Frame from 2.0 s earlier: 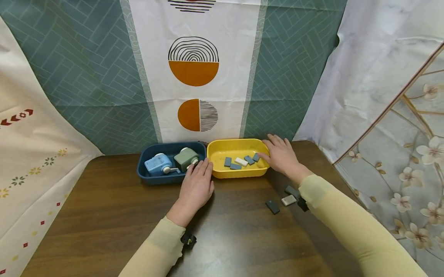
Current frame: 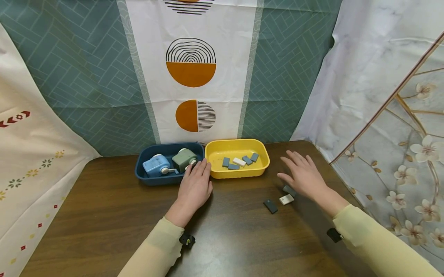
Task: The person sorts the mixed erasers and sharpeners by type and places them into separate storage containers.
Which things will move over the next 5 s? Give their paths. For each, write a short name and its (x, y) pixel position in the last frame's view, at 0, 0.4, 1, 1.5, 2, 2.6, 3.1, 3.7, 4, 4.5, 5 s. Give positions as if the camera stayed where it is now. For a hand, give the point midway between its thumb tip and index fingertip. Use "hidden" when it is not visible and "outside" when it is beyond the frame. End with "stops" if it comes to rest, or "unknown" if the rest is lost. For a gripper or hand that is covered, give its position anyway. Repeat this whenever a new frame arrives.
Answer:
gray eraser: (289, 191) (289, 191) (289, 191) (289, 191) (289, 191) (289, 191) (289, 189) (288, 189) (287, 189) (287, 186) (283, 178)
right hand: (278, 166) (281, 171) (283, 179) (287, 183) (290, 186) (290, 189) (288, 189) (286, 189) (286, 189) (286, 185) (282, 178)

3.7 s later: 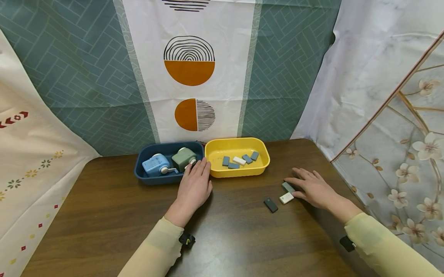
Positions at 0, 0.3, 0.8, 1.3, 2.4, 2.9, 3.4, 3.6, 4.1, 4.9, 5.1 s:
gray eraser: (288, 188) (288, 188) (287, 185) (284, 177) (267, 164) (256, 157) (248, 153) (246, 152) (245, 150) stops
right hand: (286, 188) (286, 188) (286, 184) (283, 177) (266, 165) (255, 159) (248, 155) (246, 154) (244, 151) stops

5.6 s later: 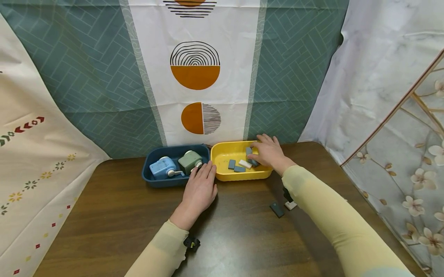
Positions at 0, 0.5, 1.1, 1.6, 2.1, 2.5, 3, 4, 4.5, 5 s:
right hand: (248, 151) (247, 150) (251, 151) (257, 155) (264, 159) (269, 165) (275, 169) (283, 184) (288, 191) (290, 199)

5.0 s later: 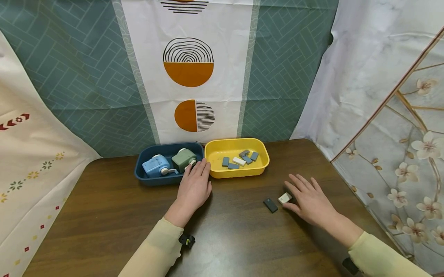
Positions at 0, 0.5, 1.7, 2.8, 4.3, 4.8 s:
white eraser: (285, 198) (285, 198) (285, 199) (279, 191) (259, 167) (253, 162)
right hand: (283, 194) (283, 197) (282, 200) (278, 192) (258, 168) (252, 164)

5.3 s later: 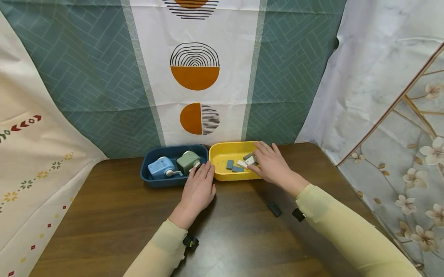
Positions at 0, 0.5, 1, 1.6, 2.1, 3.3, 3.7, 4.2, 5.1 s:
white eraser: (250, 160) (245, 157) (241, 154) (239, 153) (237, 151) (236, 160) stops
right hand: (250, 163) (245, 158) (240, 157) (238, 153) (236, 150) (240, 152) (241, 156) (243, 163) (257, 183)

